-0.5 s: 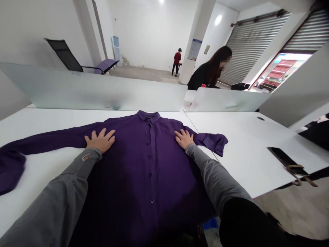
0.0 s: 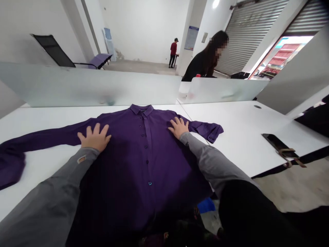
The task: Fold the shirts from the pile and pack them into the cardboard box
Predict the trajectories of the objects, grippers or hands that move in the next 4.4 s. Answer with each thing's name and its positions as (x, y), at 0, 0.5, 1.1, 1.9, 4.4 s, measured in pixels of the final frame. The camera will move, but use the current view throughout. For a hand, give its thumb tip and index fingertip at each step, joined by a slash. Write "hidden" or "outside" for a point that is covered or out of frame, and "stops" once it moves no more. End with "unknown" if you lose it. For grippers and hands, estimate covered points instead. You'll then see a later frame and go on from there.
left hand: (112, 136)/(108, 128) (146, 183)/(151, 165) (153, 187)/(159, 172) (153, 186)/(158, 170) (39, 107)/(9, 88)
right hand: (168, 130)/(170, 123) (210, 167)/(206, 160) (236, 115)/(235, 114) (155, 52)/(155, 52) (163, 133)/(162, 127)

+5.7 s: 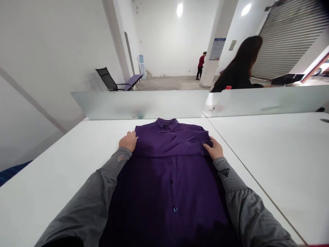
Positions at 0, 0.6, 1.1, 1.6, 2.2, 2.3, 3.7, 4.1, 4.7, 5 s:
purple button-up shirt: (170, 177) (169, 177) (164, 168) (162, 170) (172, 191) (172, 192) (175, 211) (170, 154) (171, 152) (174, 175)
left hand: (137, 136)/(134, 136) (130, 136)/(127, 136) unknown
right hand: (204, 144)/(207, 137) (207, 144)/(208, 137) (188, 153)/(191, 142) (188, 153)/(191, 143) (215, 204)/(206, 187) (231, 216)/(219, 197) (249, 214)/(234, 199) (203, 136)/(204, 138) (211, 152)/(214, 153) (226, 170)/(227, 172)

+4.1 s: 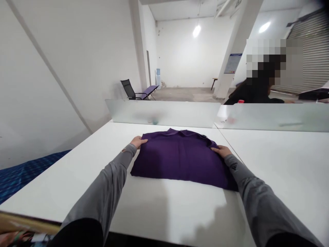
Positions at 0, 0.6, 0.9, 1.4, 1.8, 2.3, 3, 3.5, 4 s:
purple button-up shirt: (180, 158) (181, 157) (183, 178) (181, 185) (185, 184) (189, 180) (149, 183) (161, 199) (170, 211)
left hand: (153, 139)/(147, 140) (146, 154)/(143, 152) (137, 171)/(135, 171) (168, 170)/(166, 159) (162, 163)/(157, 154) (184, 176)/(183, 164) (149, 226)/(147, 216) (124, 226)/(122, 235) (144, 231)/(145, 223)
right hand: (212, 145)/(213, 147) (219, 161)/(223, 163) (234, 180)/(235, 183) (201, 167)/(200, 158) (227, 162)/(231, 162) (217, 167)/(215, 162) (145, 164)/(145, 160) (170, 190)/(174, 185) (211, 192)/(212, 186)

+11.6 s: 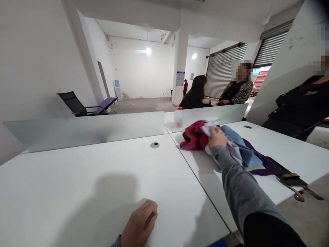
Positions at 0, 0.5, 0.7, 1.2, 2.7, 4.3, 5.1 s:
red plaid shirt: (194, 136) (208, 135) (209, 135) (150, 186) (127, 183) (116, 219) (106, 236)
light gray shirt: (224, 145) (238, 154) (214, 152) stops
left hand: (154, 213)/(155, 219) (154, 212)/(154, 219) (154, 211)/(153, 216) (126, 184)/(125, 183) (114, 185)/(112, 190) unknown
right hand: (210, 137)/(211, 131) (224, 141)/(229, 135) (216, 144)/(217, 144) (136, 230)/(136, 221) (156, 169)/(159, 163) (175, 201)/(178, 187) (173, 208)/(182, 187)

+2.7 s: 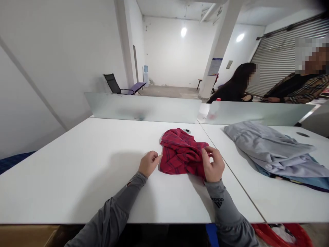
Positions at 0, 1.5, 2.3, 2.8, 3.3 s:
red plaid shirt: (182, 154) (166, 178) (165, 185) (169, 185) (170, 218)
right hand: (202, 151)/(204, 147) (213, 182)/(214, 173) (210, 187)/(217, 175) (211, 166)/(213, 160) (266, 221)/(257, 212)

